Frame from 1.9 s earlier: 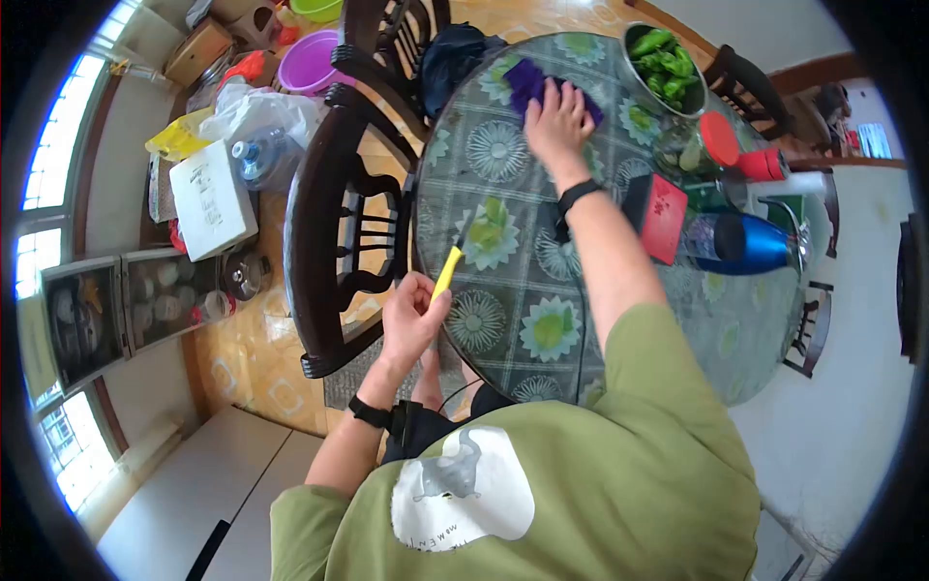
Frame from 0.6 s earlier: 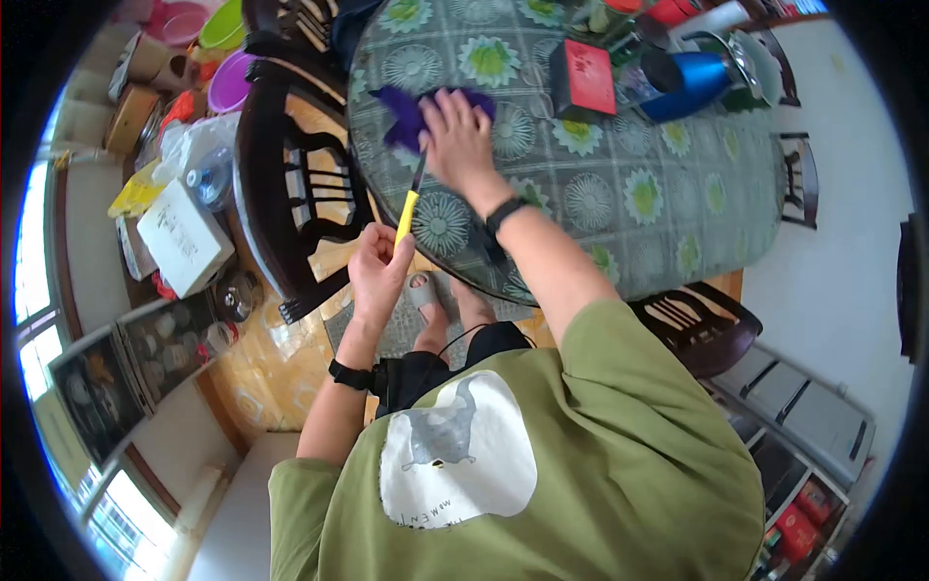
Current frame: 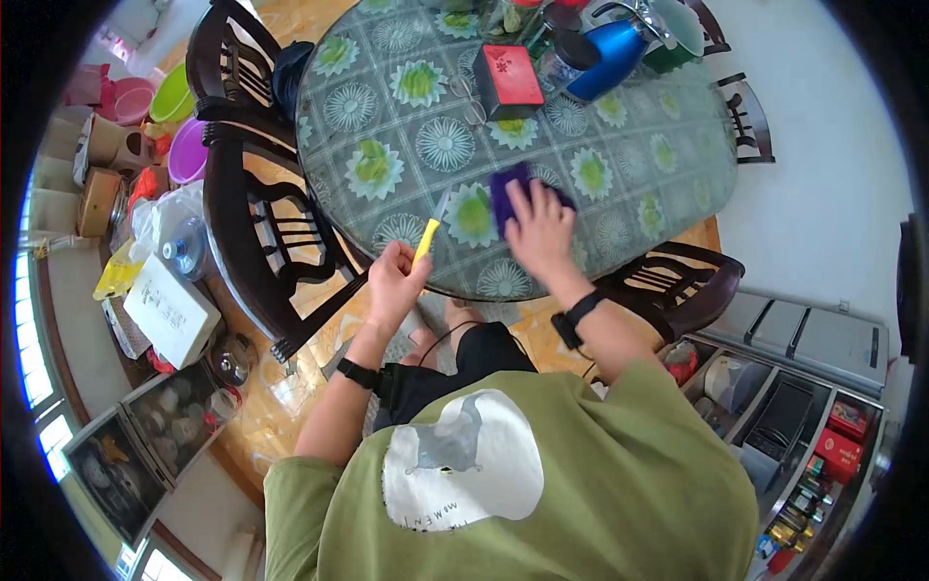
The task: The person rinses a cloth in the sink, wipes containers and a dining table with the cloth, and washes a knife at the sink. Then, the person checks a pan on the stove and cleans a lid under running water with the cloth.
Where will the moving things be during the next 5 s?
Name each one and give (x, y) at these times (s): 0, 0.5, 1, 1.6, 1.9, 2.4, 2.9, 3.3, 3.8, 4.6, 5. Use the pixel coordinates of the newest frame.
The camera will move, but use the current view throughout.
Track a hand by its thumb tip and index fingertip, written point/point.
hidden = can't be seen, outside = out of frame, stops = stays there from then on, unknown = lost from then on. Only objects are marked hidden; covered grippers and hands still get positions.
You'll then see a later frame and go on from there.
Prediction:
purple cloth: (520, 198) (567, 130) (672, 150) (576, 201) (656, 209) (442, 260) (474, 279) (377, 247) (302, 160) (302, 127) (310, 51)
yellow-handled knife: (431, 229) (475, 193) (470, 184) (479, 180) (478, 186) (403, 238) (361, 259) (265, 290) (147, 334) (98, 224) (117, 96)
left hand: (426, 256)/(414, 264) (472, 224)/(459, 229) (472, 215)/(463, 219) (475, 207)/(465, 214) (472, 215)/(462, 223) (399, 271)/(393, 279) (361, 300)/(353, 311) (278, 331)/(279, 341) (156, 364)/(159, 371) (95, 251)/(97, 258) (106, 116)/(107, 124)
right hand: (513, 223)/(517, 183) (573, 139)/(578, 118) (665, 157)/(677, 154) (588, 215)/(590, 189) (646, 221)/(665, 212) (443, 294)/(435, 259) (483, 310)/(473, 277) (387, 274)/(378, 238) (306, 188)/(312, 143) (296, 159)/(314, 112) (296, 69)/(325, 39)

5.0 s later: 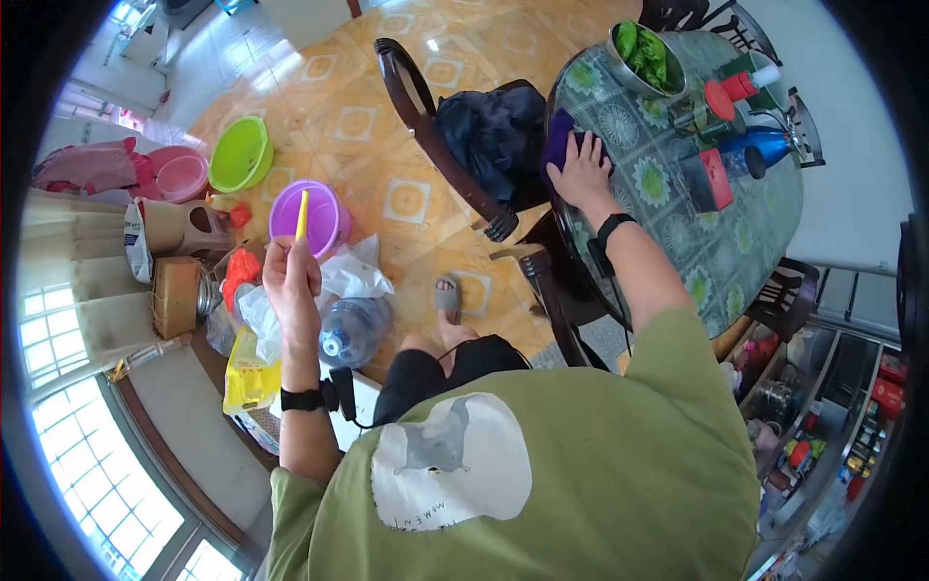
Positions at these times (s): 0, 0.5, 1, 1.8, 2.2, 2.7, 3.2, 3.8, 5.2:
purple cloth: (563, 145) (586, 213) (687, 325) (630, 168) (604, 130) (608, 170) (556, 42) hidden outside
yellow-handled knife: (305, 200) (317, 44) outside outside outside outside outside outside outside
left hand: (298, 238)/(302, 250) (303, 65)/(304, 77) outside outside outside outside outside outside outside
right hand: (552, 166)/(575, 133) (599, 221)/(613, 193) (704, 298)/(700, 299) (603, 121)/(629, 132) (572, 99)/(598, 94) (578, 119)/(591, 130) outside/(546, 2) (460, 1)/(468, 8) outside

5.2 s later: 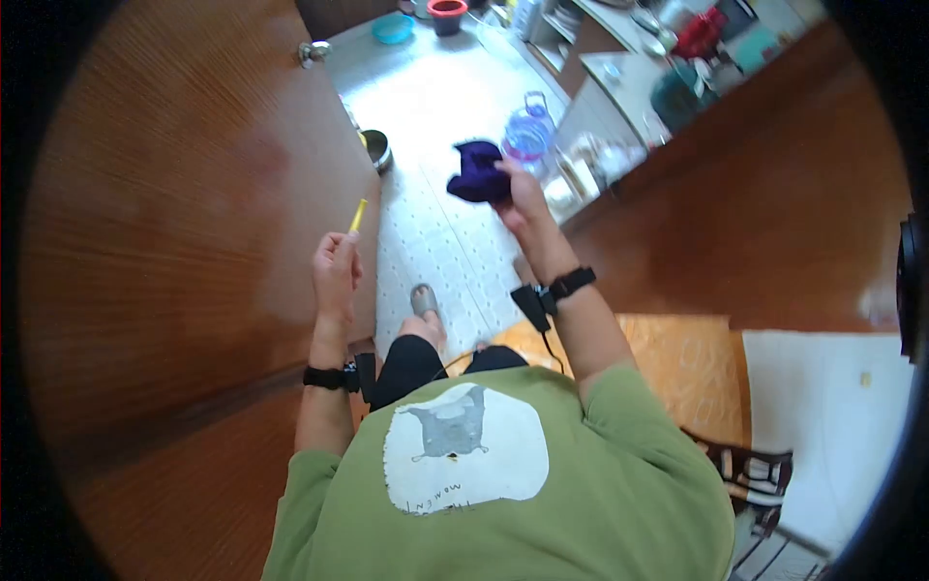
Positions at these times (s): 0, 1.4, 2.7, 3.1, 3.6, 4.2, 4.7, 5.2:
purple cloth: (479, 173) outside outside stops
yellow-handled knife: (361, 208) outside outside outside stops
left hand: (352, 231)/(351, 243) outside outside outside outside outside outside outside
right hand: (495, 162)/(484, 149) outside outside outside outside outside outside outside

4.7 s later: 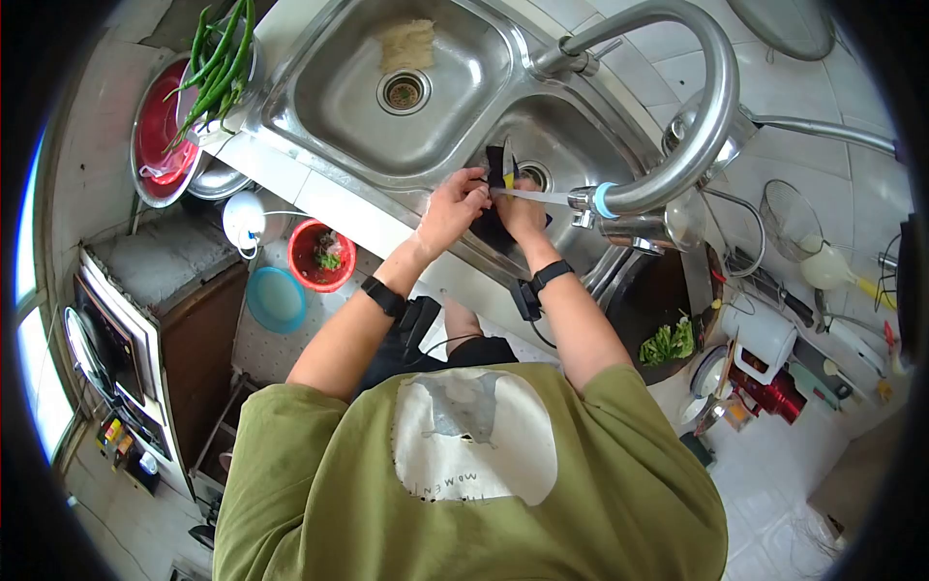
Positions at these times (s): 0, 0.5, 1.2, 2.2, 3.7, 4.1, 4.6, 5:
purple cloth: (495, 211) (495, 211) (495, 211) (517, 191) (533, 205) (501, 187) (530, 178) (518, 176)
yellow-handled knife: (508, 173) (507, 190) (524, 204) (415, 123) stops
left hand: (482, 189)/(484, 174) (484, 189)/(480, 177) (522, 181)/(539, 184) (509, 172)/(505, 173) (506, 179)/(507, 160) (494, 192)/(501, 162) (518, 186)/(504, 180) (520, 193)/(527, 185)
right hand: (494, 193)/(515, 186) (505, 207)/(507, 203) (527, 222)/(532, 207) (520, 181)/(523, 173) (581, 205)/(591, 195) (511, 198)/(519, 189) (535, 180)/(538, 185) (533, 195)/(522, 201)

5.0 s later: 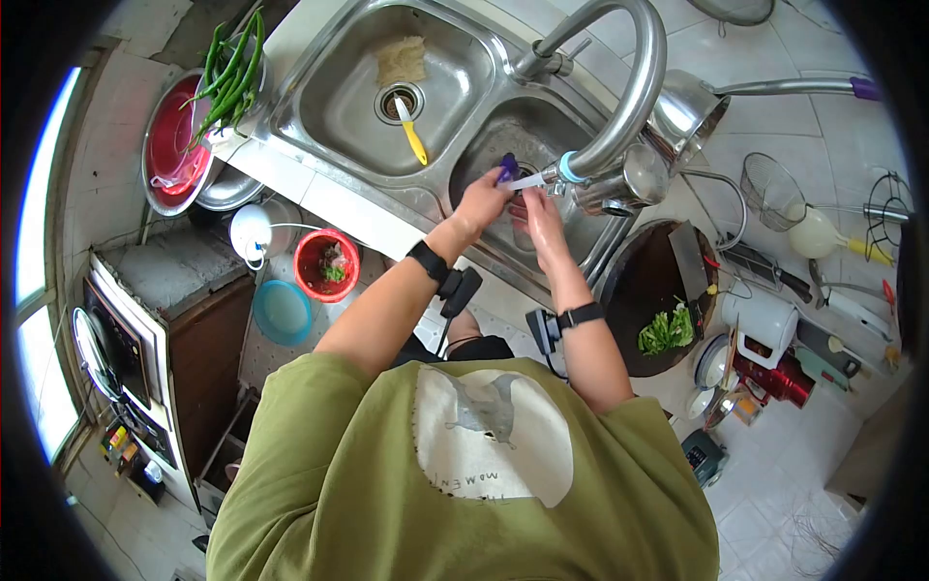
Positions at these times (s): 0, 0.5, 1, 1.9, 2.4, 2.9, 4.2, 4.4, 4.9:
purple cloth: (505, 171) (502, 178) (497, 195) (490, 187) (515, 198) (519, 176) (499, 195) (512, 210) (509, 191)
left hand: (508, 187)/(515, 180) (497, 153)/(517, 166) (499, 179)/(505, 179) (470, 152)/(505, 161) (474, 176)/(482, 187) (516, 203)/(500, 202) (498, 161)/(514, 170) (506, 167)/(513, 179) (513, 194)/(513, 190)
right hand: (519, 187)/(510, 194) (488, 199)/(491, 185) (503, 179)/(511, 180) (520, 192)/(528, 176) (584, 198)/(590, 190) (573, 124)/(569, 115) (503, 160)/(507, 168) (511, 167)/(506, 180) (574, 63)/(591, 51)

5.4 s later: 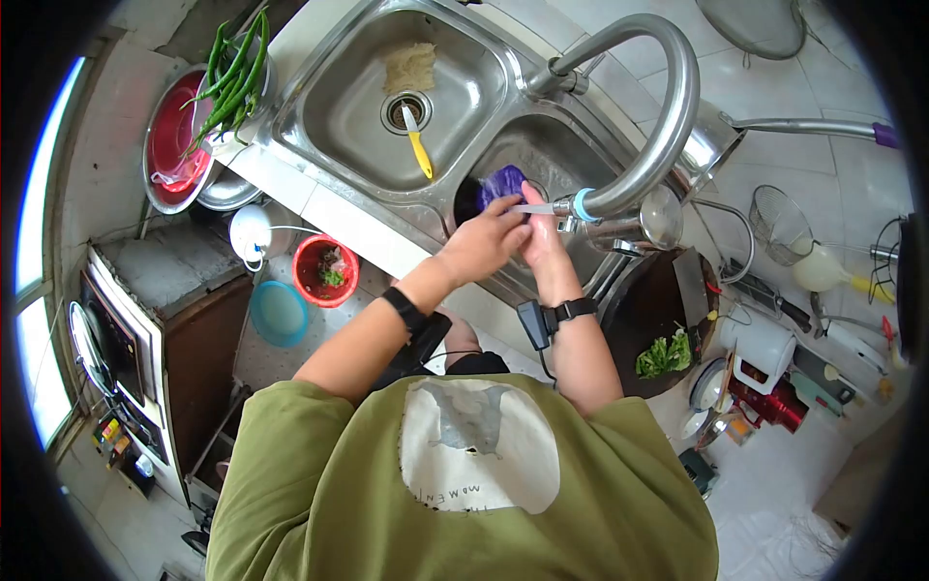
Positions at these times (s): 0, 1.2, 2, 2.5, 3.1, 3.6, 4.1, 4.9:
purple cloth: (501, 189) (517, 208) (539, 207) (512, 232) (504, 213) (510, 219) (520, 209) (520, 201)
left hand: (523, 233)/(527, 219) (531, 239)/(518, 227) (517, 192)/(508, 184) (515, 208)/(527, 200) (502, 180)/(519, 185) (507, 187)/(527, 191) (530, 197)/(529, 195) (499, 186)/(521, 186)
right hand: (531, 182)/(512, 191) (530, 209)/(515, 210) (590, 190)/(588, 187) (581, 129)/(573, 121) (509, 170)/(519, 177) (517, 182)/(524, 192) (598, 85)/(606, 77) (547, 161)/(530, 156)

